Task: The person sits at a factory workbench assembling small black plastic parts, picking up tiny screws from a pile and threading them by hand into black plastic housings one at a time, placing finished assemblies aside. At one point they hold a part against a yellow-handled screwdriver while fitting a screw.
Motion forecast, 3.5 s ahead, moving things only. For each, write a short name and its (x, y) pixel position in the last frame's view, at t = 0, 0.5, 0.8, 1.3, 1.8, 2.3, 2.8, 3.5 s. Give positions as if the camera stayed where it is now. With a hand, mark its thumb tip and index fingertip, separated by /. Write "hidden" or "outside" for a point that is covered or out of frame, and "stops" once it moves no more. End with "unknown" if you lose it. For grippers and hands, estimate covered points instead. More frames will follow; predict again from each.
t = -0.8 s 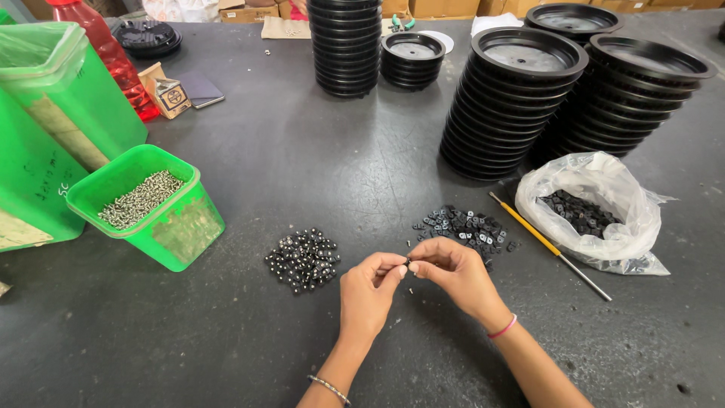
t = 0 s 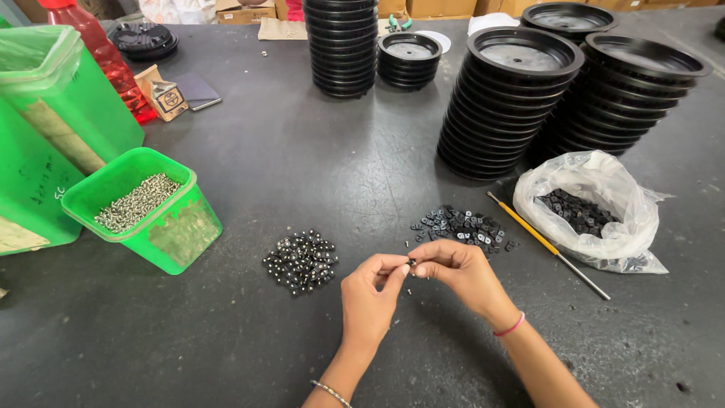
small black plastic housing: (411, 263) (413, 264) (396, 253) (392, 250) (404, 257) (408, 262) hidden hidden
left hand: (404, 267)/(405, 261) (409, 271)/(408, 265) (394, 259)/(394, 252) (390, 259)/(393, 248) (402, 266)/(401, 261) (404, 269)/(404, 264) (359, 249)/(356, 242) (352, 253)/(348, 248)
right hand: (421, 269)/(414, 258) (420, 263)/(421, 262) (416, 284)/(411, 273) (414, 278)/(412, 270) (415, 265)/(412, 255) (418, 266)/(412, 255) (442, 246)/(439, 224) (432, 241)/(431, 232)

